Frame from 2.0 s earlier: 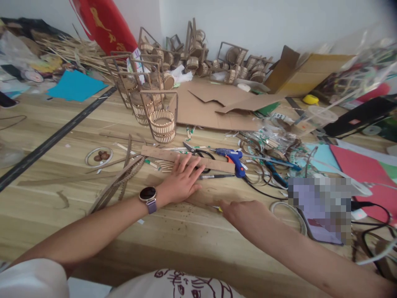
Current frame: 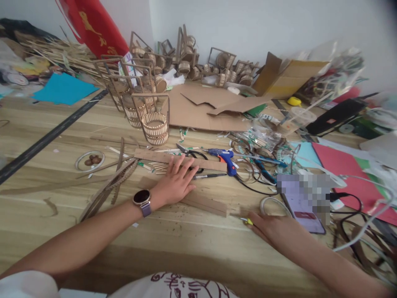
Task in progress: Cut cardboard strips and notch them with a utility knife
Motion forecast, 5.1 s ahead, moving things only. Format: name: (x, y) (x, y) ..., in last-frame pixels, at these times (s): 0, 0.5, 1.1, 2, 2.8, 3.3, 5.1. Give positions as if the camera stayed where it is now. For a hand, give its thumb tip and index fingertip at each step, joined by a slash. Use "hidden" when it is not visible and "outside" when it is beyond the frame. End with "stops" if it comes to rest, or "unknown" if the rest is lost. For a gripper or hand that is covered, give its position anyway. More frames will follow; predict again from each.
yellow and black utility knife: (249, 222) (211, 202) (195, 200) (190, 199) (201, 203) (213, 207) (244, 219)
left hand: (195, 185)/(198, 168) (190, 178)/(195, 164) (185, 169)/(191, 158) (185, 171)/(192, 161) (185, 173)/(193, 162) (186, 173)/(193, 162) (190, 177)/(195, 165)
right hand: (253, 220)/(255, 224) (213, 206)/(216, 205) (198, 202)/(201, 201) (205, 201)/(199, 203) (218, 205)/(209, 205) (229, 209)/(217, 206) (251, 220)/(248, 220)

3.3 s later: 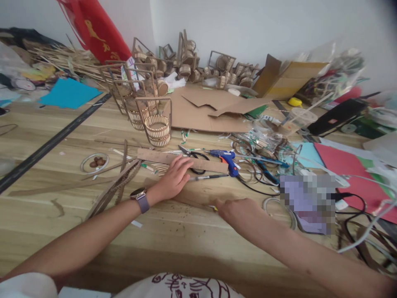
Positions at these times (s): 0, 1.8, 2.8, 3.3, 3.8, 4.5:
yellow and black utility knife: (215, 209) (247, 220) (249, 227) (213, 213) (191, 200) (183, 202)
brown cardboard strip: (185, 197) (186, 197) (198, 198) (178, 199) (172, 200) (169, 201)
left hand: (188, 174)/(195, 164) (192, 178)/(197, 166) (187, 183)/(187, 184) (171, 201)/(162, 213) (176, 171)/(179, 161) (178, 173)/(180, 162)
right hand: (231, 210)/(219, 207) (254, 221)/(251, 221) (229, 226)/(226, 206) (215, 219)/(211, 211) (193, 204)/(197, 202) (192, 206)/(191, 207)

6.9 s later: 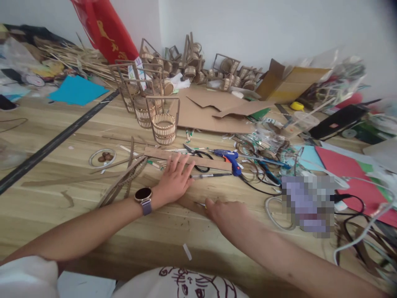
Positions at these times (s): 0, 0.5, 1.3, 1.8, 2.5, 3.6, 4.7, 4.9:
yellow and black utility knife: (204, 205) (203, 205) (222, 215) (236, 224) (193, 199) (196, 202) (249, 209) (234, 196)
left hand: (191, 179)/(193, 163) (190, 180)/(192, 163) (190, 180)/(191, 163) (190, 180)/(191, 164) (178, 167)/(185, 157) (182, 170)/(188, 162) (185, 174)/(190, 166) (182, 192)/(184, 185)
right hand: (221, 211)/(213, 209) (223, 210)/(212, 208) (245, 220)/(231, 218) (246, 225)/(240, 221) (197, 202)/(201, 203) (215, 206)/(205, 206) (252, 212)/(252, 210) (239, 199)/(234, 187)

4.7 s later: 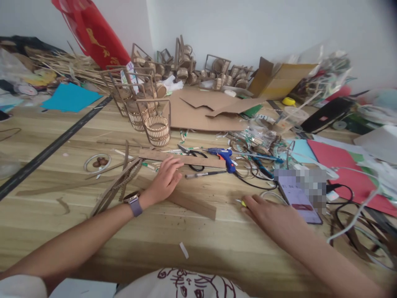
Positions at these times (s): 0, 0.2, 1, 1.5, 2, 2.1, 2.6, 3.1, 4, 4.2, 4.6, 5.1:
yellow and black utility knife: (244, 204) (229, 192) (246, 198) (246, 198) (246, 198) (246, 198) (247, 197) (247, 214) (263, 231) (263, 231) (261, 230) (259, 227)
brown cardboard strip: (177, 197) (177, 198) (186, 208) (185, 208) (187, 210) (187, 209) (188, 210) (187, 210) (189, 210) (189, 210) (189, 209) (189, 204)
left hand: (180, 174)/(184, 166) (177, 191)/(179, 185) (181, 214)/(178, 218) (180, 208)/(172, 212) (180, 208)/(184, 203) (181, 211)/(184, 210) (180, 210)/(185, 210) (180, 210)/(184, 210) (183, 211)/(189, 211) (178, 208)/(189, 210) (177, 208)/(190, 209) (180, 204)/(192, 203)
right hand: (247, 207)/(247, 206) (234, 195)/(229, 184) (209, 216)/(209, 219) (208, 211)/(207, 217) (210, 207)/(205, 211) (211, 207)/(207, 209) (253, 203)/(246, 192) (247, 216)/(240, 217) (267, 242)/(258, 222) (269, 242)/(258, 220) (270, 240)/(257, 220) (267, 236)/(254, 215)

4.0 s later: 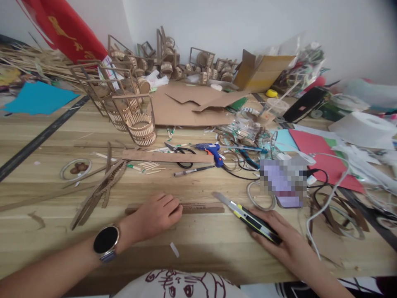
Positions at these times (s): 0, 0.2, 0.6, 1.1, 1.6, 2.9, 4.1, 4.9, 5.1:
yellow and black utility knife: (251, 220) (251, 221) (249, 219) (247, 217) (247, 215) (244, 208) (241, 209) (234, 213) (234, 214)
brown cardboard strip: (179, 209) (180, 208) (179, 208) (179, 202) (180, 200) (186, 203) (189, 203) (184, 211) (183, 210)
left hand: (173, 210)/(179, 209) (168, 207)/(179, 209) (167, 207)/(180, 207) (170, 203)/(182, 201) (169, 199)/(192, 200) (176, 207)/(197, 198) (194, 206)/(202, 197) (198, 205)/(203, 199) (197, 204)/(220, 195)
right hand: (255, 230)/(247, 212) (257, 230)/(246, 210) (258, 228)/(245, 210) (255, 224)/(243, 205) (253, 222)/(241, 203) (248, 214)/(240, 197) (245, 216)/(241, 200) (238, 222)/(233, 205) (238, 221)/(233, 205)

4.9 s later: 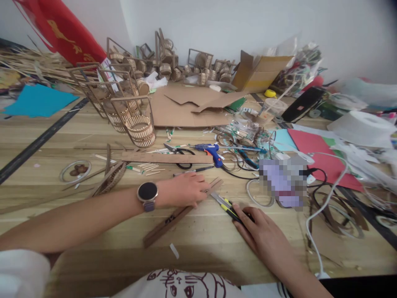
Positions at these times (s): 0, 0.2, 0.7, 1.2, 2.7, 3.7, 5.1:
yellow and black utility knife: (233, 213) (233, 214) (232, 217) (229, 218) (218, 228) (221, 212) (209, 228)
brown cardboard strip: (183, 212) (183, 211) (183, 211) (181, 208) (184, 214) (191, 197) (191, 196)
left hand: (197, 206)/(202, 200) (197, 205)/(219, 195) (197, 204)/(219, 196) (198, 200)/(218, 198) (205, 204)/(220, 193) (187, 205)/(214, 187) (189, 206)/(215, 190)
right hand: (237, 222)/(232, 205) (237, 222)/(232, 206) (236, 226)/(231, 208) (233, 229)/(228, 211) (223, 237)/(218, 218) (224, 219)/(219, 203) (216, 239)/(210, 220)

